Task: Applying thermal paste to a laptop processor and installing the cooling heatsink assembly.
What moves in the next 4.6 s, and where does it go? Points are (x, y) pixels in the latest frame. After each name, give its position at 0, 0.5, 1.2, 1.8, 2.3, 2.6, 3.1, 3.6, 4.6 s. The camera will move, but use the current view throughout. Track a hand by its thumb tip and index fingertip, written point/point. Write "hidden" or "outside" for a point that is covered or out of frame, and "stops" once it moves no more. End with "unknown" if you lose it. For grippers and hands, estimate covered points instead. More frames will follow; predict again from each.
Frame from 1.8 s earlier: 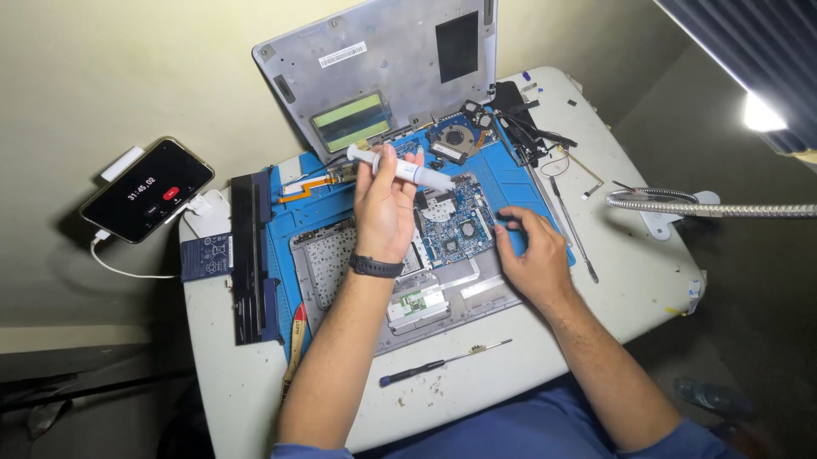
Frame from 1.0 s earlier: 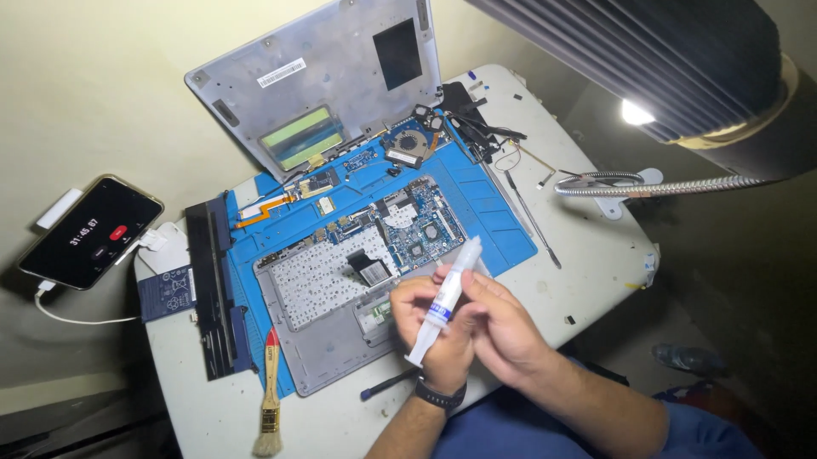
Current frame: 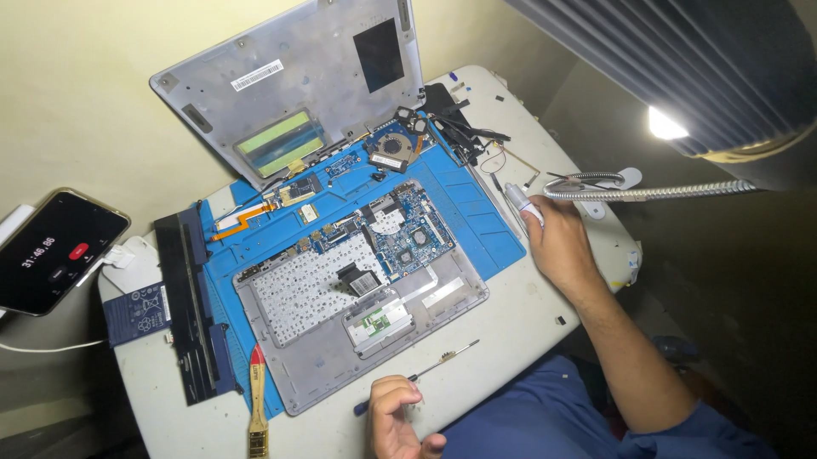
cooling fan with copper heatsink: (397, 144) (397, 144) (397, 144) (397, 144) (397, 144) (394, 146) (389, 147) (380, 135) (402, 242)
left hand: (439, 439)/(420, 399) (430, 435)/(412, 395) (358, 443)/(345, 404) (335, 407)/(335, 400) (328, 415)/(334, 406) (323, 421)/(333, 410) (328, 422)/(338, 406) (327, 418)/(338, 406) (391, 267)/(381, 246)
right hand: (527, 212)/(528, 204) (521, 220)/(535, 201) (493, 257)/(511, 221) (420, 170)/(412, 149) (420, 159)/(400, 155) (418, 157)/(401, 155) (412, 162)/(388, 154) (425, 139)/(392, 133) (411, 220)/(402, 178)

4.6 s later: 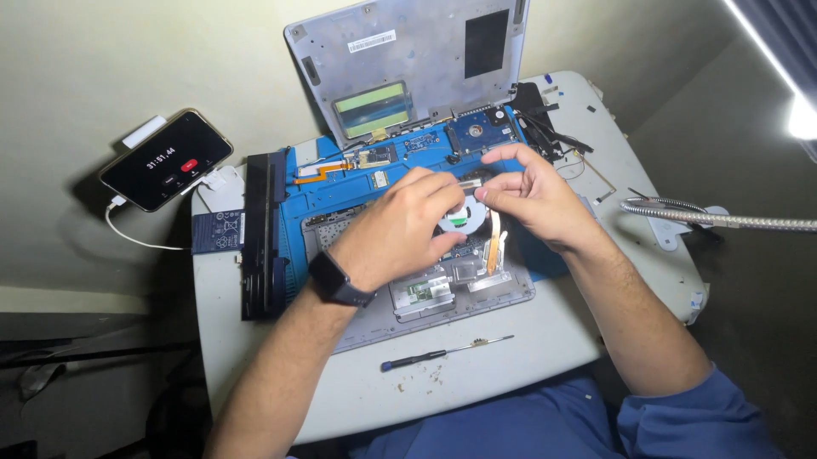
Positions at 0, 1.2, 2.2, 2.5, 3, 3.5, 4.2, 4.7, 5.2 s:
cooling fan with copper heatsink: (468, 219) (468, 167) (460, 196) (464, 193) (470, 195) (461, 196) stops
left hand: (458, 236)/(453, 214) (463, 187)/(454, 152) (453, 216)/(451, 181) (457, 215)/(455, 178) stops
right hand: (483, 200)/(483, 159) (523, 248)/(499, 230) (531, 246)/(509, 222) (531, 247)/(507, 221) (535, 244)/(515, 217) (534, 244)/(515, 216) (533, 243)/(514, 217) stops

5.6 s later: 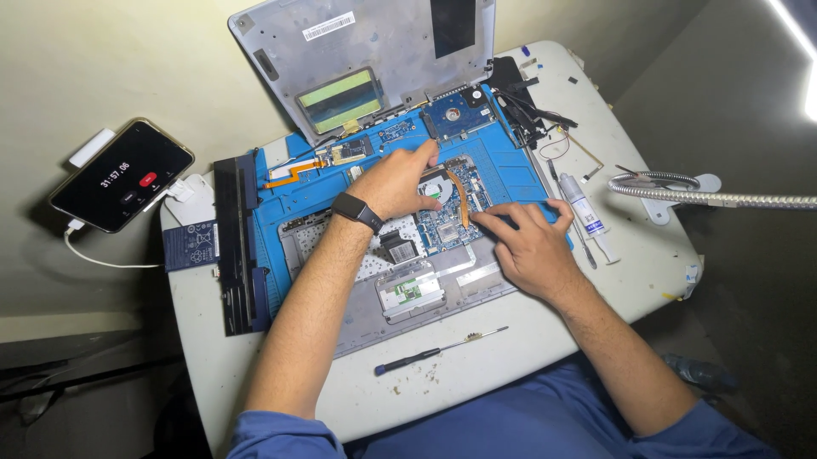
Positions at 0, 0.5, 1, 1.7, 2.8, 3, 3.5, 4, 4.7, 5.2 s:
blue-handled precision screwdriver: (440, 349) (440, 349) (440, 349) (444, 350) (406, 181) (427, 167) (429, 167) (441, 168) hidden hidden
left hand: (437, 213)/(433, 169) (438, 213)/(435, 165) (437, 210)/(433, 164) (416, 391)/(406, 368) (417, 176)/(419, 176) (432, 159)/(432, 166) (432, 158)/(432, 164) (445, 156)/(447, 158) (462, 153)/(457, 164) (465, 158)/(452, 172)
right hand: (506, 238)/(477, 218) (504, 241)/(472, 225) (498, 234)/(470, 225) (491, 231)/(466, 223) (494, 227)/(462, 207) (492, 229)/(459, 212) (492, 229)/(460, 213) (489, 228)/(461, 217) (486, 228)/(465, 222) (487, 230)/(466, 224)

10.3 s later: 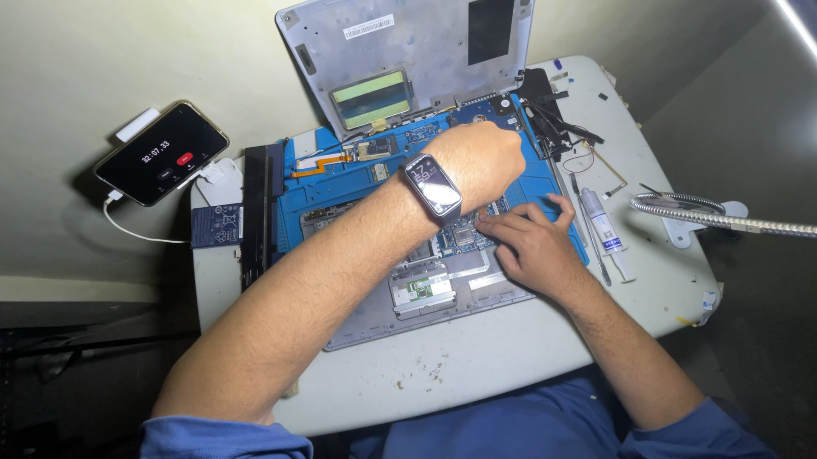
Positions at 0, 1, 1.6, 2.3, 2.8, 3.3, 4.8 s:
left hand: (498, 166)/(485, 178) (477, 152)/(470, 153) (488, 152)/(480, 154) (512, 144)/(503, 156) (514, 155)/(507, 159) (512, 150)/(503, 157) (509, 144)/(502, 152)
right hand: (503, 240)/(482, 231) (520, 225)/(499, 193) (518, 226)/(499, 191) (519, 224)/(506, 187) stops

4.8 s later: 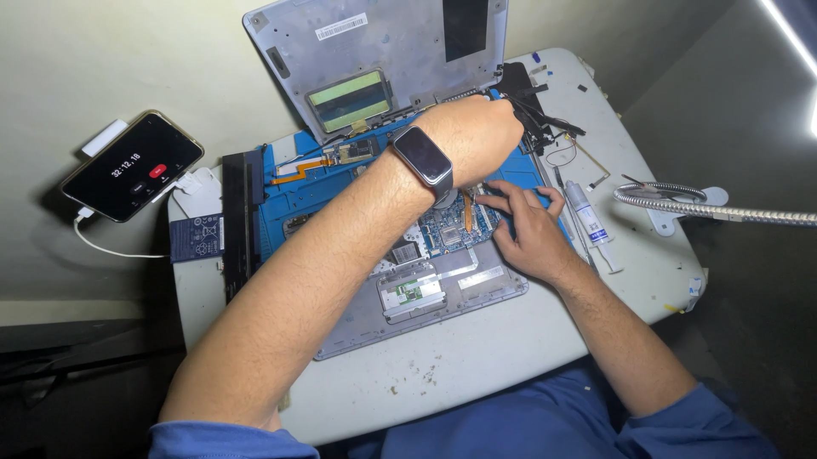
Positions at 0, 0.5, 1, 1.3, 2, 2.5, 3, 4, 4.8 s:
left hand: (491, 141)/(484, 150) (498, 142)/(489, 150) (500, 143)/(492, 151) (497, 142)/(489, 149) (498, 144)/(489, 154) (485, 168)/(475, 158) (486, 182)/(471, 170) (498, 184)/(491, 198) (499, 184)/(486, 196)
right hand: (504, 222)/(489, 186) (503, 223)/(490, 187) (504, 223)/(490, 186) (504, 223)/(489, 186) (504, 223)/(488, 188) (508, 221)/(489, 196) (509, 226)/(488, 213) (509, 225)/(491, 213) (511, 226)/(496, 219)

